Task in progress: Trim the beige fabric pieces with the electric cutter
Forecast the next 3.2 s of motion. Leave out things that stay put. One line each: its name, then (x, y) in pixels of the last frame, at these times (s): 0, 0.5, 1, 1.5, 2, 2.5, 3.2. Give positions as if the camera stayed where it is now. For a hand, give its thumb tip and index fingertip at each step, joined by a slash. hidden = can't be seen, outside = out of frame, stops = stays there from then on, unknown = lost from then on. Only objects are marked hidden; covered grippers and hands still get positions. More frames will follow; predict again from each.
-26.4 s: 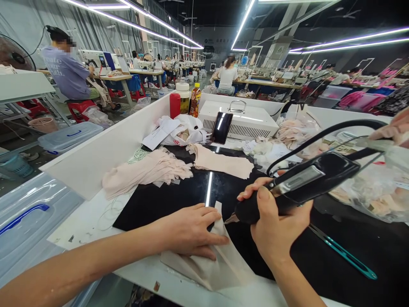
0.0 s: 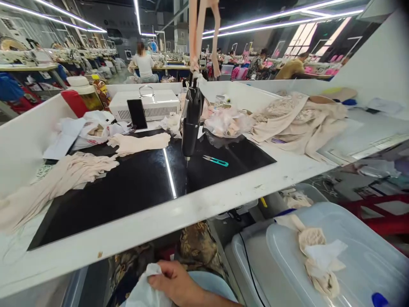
white fabric piece: hidden (166, 285) (169, 273) (162, 287) (163, 281) (171, 277) (169, 282)

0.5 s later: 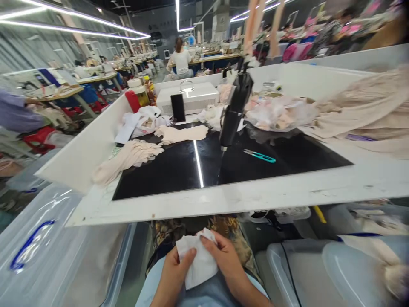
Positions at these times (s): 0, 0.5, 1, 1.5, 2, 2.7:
white fabric piece: (198, 258) (200, 250) (193, 260) (193, 256) (201, 255) (199, 259)
left hand: (199, 248)/(197, 246) (187, 244)/(190, 248) (189, 244)/(191, 255) (180, 250)/(183, 249) (202, 261)/(204, 242) (208, 263)/(208, 272)

